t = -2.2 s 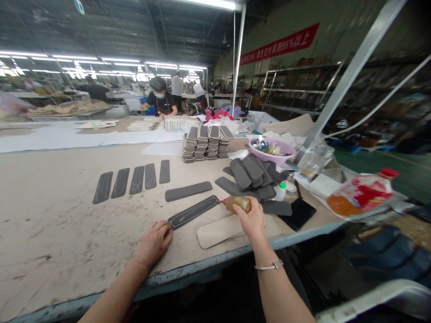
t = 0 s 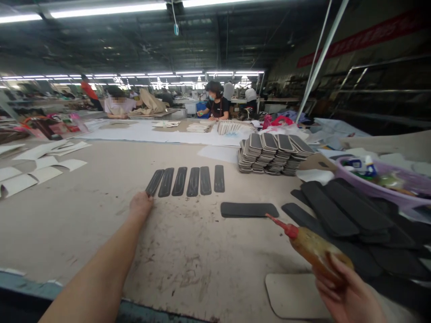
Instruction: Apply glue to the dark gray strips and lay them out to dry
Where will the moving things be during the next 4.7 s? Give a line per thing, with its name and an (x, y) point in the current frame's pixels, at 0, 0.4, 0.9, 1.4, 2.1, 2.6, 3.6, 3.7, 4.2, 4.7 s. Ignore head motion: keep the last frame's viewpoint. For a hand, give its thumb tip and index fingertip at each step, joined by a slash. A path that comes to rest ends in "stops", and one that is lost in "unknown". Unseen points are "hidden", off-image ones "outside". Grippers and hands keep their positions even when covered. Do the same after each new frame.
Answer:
amber glue bottle with red nozzle: (315, 250) (318, 250) (350, 259) (374, 270) (367, 268) (363, 268) (360, 271) (361, 268) (344, 275) (312, 269)
dark gray strip: (249, 210) (249, 210) (252, 209) (252, 209) (251, 208) (252, 209) (254, 210) (255, 208) (264, 243) (258, 248)
right hand: (330, 258)/(328, 258) (338, 259)/(335, 262) (382, 276)/(370, 274) (413, 289)/(389, 279) (405, 287)/(385, 278) (397, 286)/(380, 277) (393, 285)/(377, 277) (397, 285)/(380, 278) (374, 290)/(361, 276) (328, 279)/(326, 264)

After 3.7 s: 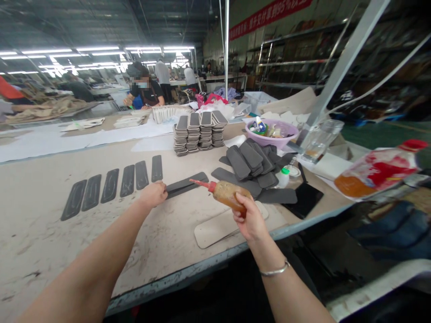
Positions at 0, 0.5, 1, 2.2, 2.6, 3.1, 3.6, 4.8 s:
amber glue bottle with red nozzle: (229, 195) (219, 203) (208, 209) (223, 208) (232, 202) (190, 221) (195, 225) (237, 202)
dark gray strip: (185, 184) (191, 209) (186, 215) (190, 213) stops
left hand: (166, 193)/(164, 194) (174, 227)/(176, 223) (169, 228)/(173, 227) (168, 233)/(171, 231) stops
right hand: (239, 195)/(240, 196) (228, 204)/(231, 199) (212, 211)/(219, 202) (222, 211)/(230, 201) (231, 206)/(241, 195) (192, 227)/(198, 211) (198, 230)/(203, 215) (236, 204)/(245, 194)

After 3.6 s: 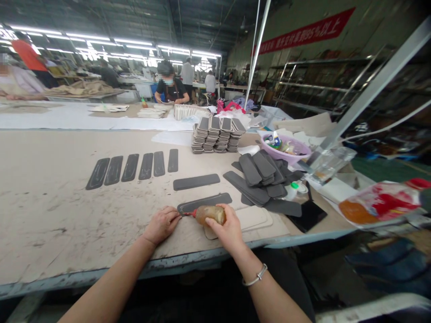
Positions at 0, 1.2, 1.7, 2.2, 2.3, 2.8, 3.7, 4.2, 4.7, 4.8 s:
amber glue bottle with red nozzle: (209, 214) (249, 203) (250, 201) (249, 199) (252, 198) (258, 191) (252, 188) (250, 190) (252, 191) (254, 192)
dark gray strip: (205, 202) (204, 203) (203, 203) (204, 203) (204, 203) (175, 140) (184, 163) stops
left hand: (180, 217)/(182, 218) (180, 217)/(181, 217) (181, 217)/(182, 217) (180, 215)/(182, 216) (179, 209)/(181, 212) (168, 132)/(160, 136) (194, 173)/(191, 173) (192, 185)/(190, 188) (191, 182)/(190, 185) (189, 182)/(188, 184)
right hand: (211, 219)/(218, 207) (248, 204)/(257, 197) (250, 202)/(259, 195) (252, 200)/(258, 195) (255, 197)/(261, 193) (264, 191)/(267, 189) (258, 189)/(261, 187) (257, 192)/(261, 188) (259, 192)/(262, 188) (260, 193)/(264, 189)

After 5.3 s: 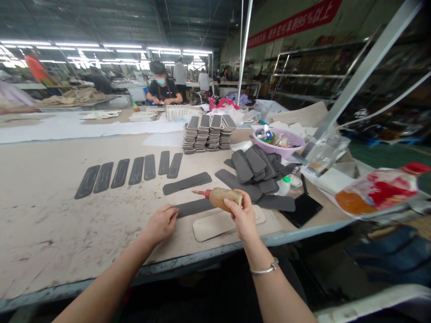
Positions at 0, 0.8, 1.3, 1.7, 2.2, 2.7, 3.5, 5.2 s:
amber glue bottle with red nozzle: (224, 199) (189, 214) (217, 202) (231, 196) (191, 212) (191, 219) (212, 206) (233, 196)
dark gray strip: (197, 206) (192, 201) (191, 205) (192, 203) (190, 200) (190, 203) (192, 203) (186, 203)
left hand: (178, 214)/(180, 213) (167, 222)/(171, 221) (168, 222)/(170, 221) (168, 222)/(170, 221) (167, 222)/(170, 222) (167, 223)/(170, 223) (168, 222)/(169, 221) (163, 222)/(165, 224)
right hand: (228, 200)/(235, 192) (190, 220)/(196, 206) (216, 205)/(225, 196) (229, 199)/(239, 191) (193, 217)/(200, 204) (193, 224)/(199, 210) (212, 210)/(220, 199) (233, 197)/(242, 191)

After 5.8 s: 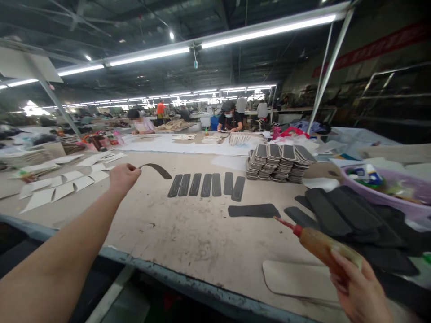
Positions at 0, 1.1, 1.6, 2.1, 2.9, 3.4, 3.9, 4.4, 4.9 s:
amber glue bottle with red nozzle: (327, 249) (312, 243) (322, 246) (337, 249) (276, 250) (282, 249) (321, 249) (279, 250) (271, 256)
dark gray strip: (156, 168) (167, 185) (168, 189) stops
dark gray strip: (254, 211) (254, 211) (255, 209) (259, 207) (264, 232) stops
left hand: (141, 172)/(137, 175) (168, 194)/(166, 194) (237, 215)/(236, 214) (243, 215)/(240, 215) (240, 247)/(240, 247) stops
right hand: (330, 253)/(338, 249) (317, 244)/(324, 242) (333, 248)/(336, 248) (354, 256)/(355, 252) (277, 256)/(286, 244) (282, 254)/(292, 244) (320, 251)/(336, 248) (281, 255)/(290, 244) (273, 261)/(281, 248)

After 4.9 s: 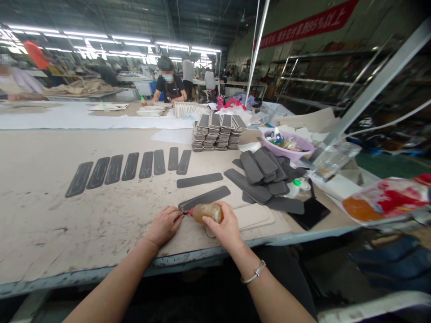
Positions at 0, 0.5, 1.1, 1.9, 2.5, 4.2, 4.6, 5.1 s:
amber glue bottle with red nozzle: (206, 214) (241, 201) (220, 205) (248, 195) hidden (237, 197) (237, 193) (242, 194)
dark gray strip: (204, 199) (205, 200) (203, 200) (206, 200) (203, 200) (57, 184) stops
left hand: (182, 216)/(183, 217) (182, 216)/(182, 216) (182, 216)/(183, 216) (183, 215)/(183, 215) (176, 216)/(179, 217) (58, 203)/(52, 201) (99, 179)/(99, 177) (180, 186)/(179, 191)
right hand: (207, 217)/(213, 205) (241, 203)/(249, 195) (221, 208)/(228, 198) (248, 197)/(258, 190) unknown

